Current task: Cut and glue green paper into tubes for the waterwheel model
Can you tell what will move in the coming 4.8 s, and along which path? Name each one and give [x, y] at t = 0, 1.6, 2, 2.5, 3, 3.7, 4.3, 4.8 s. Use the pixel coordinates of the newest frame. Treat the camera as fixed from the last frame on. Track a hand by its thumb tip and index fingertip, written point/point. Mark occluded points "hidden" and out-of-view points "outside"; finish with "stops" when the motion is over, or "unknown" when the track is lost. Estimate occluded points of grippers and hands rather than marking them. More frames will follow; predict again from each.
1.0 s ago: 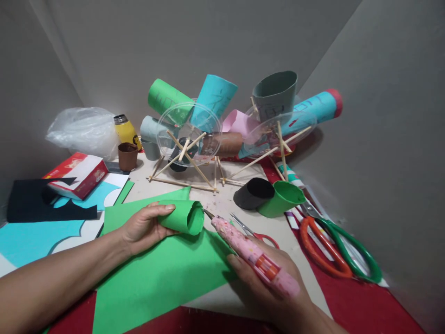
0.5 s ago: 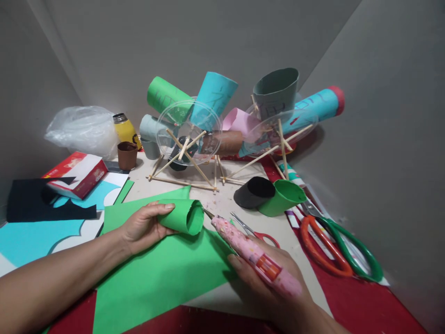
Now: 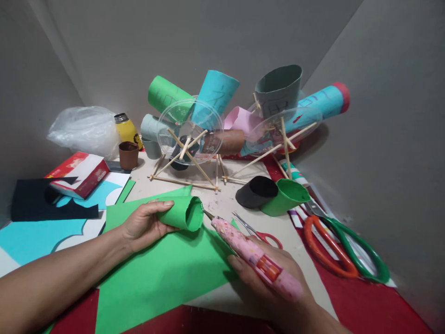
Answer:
pink hot glue gun: [255, 257] hidden [250, 271] [249, 268] [250, 266] [251, 270] [250, 275] [250, 277]
left hand: [175, 204]/[181, 204] [171, 200]/[180, 197] [170, 199]/[175, 197] [170, 200]/[177, 196] [171, 200]/[179, 197] [171, 201]/[178, 197] [171, 200]/[178, 198] [175, 202]/[182, 202]

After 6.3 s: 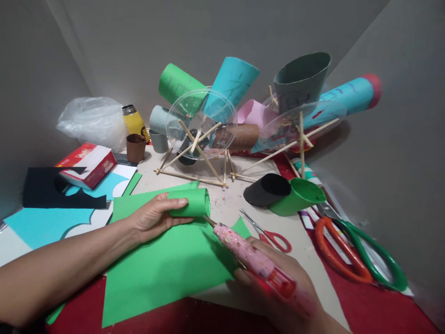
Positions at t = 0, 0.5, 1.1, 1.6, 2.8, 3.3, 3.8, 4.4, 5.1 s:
pink hot glue gun: [262, 266] [266, 260] [270, 252] hidden [268, 258] [272, 260] [272, 260] [269, 264] [268, 265]
left hand: [189, 202]/[192, 200] [194, 208]/[198, 203] [194, 211]/[200, 207] [194, 211]/[199, 207] [193, 208]/[198, 207] [193, 209]/[199, 207] [193, 209]/[199, 208] [192, 206]/[196, 205] [187, 203]/[187, 200]

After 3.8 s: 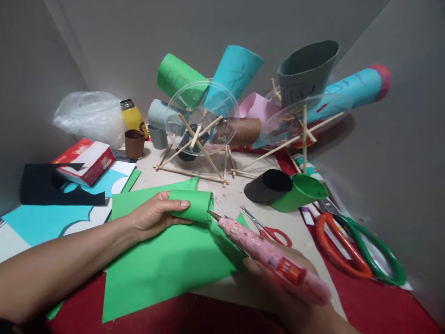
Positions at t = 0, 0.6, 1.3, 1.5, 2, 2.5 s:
green paper tube: [192, 206] [191, 204] [190, 201] [190, 200] stops
left hand: [193, 205]/[199, 204] [192, 203]/[196, 201] [187, 199]/[187, 197] [186, 198]/[187, 194] [183, 194]/[188, 191] [182, 194]/[187, 190]
right hand: [239, 253]/[220, 229] [237, 257]/[219, 241] [238, 257]/[219, 243] [237, 257]/[219, 243] [235, 257]/[219, 247] unknown

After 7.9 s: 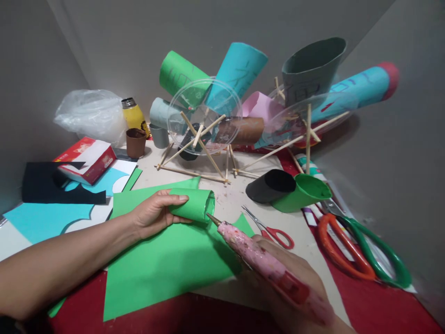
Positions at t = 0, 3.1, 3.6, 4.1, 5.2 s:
pink hot glue gun: hidden [278, 257] [283, 247] hidden [294, 238]
left hand: [190, 199]/[192, 200] [194, 208]/[194, 211] [192, 205]/[193, 207] [196, 212]/[196, 206] [191, 215]/[194, 209]

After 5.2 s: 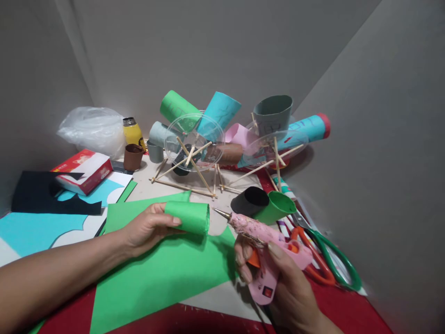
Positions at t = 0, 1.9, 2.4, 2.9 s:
green paper tube: [187, 217] [186, 225] stops
pink hot glue gun: [266, 244] [261, 271] stops
left hand: [184, 224]/[187, 219] [185, 214]/[184, 222] [185, 217]/[186, 224] [186, 219]/[184, 225]
right hand: [266, 243]/[246, 259] [231, 272]/[238, 281] unknown

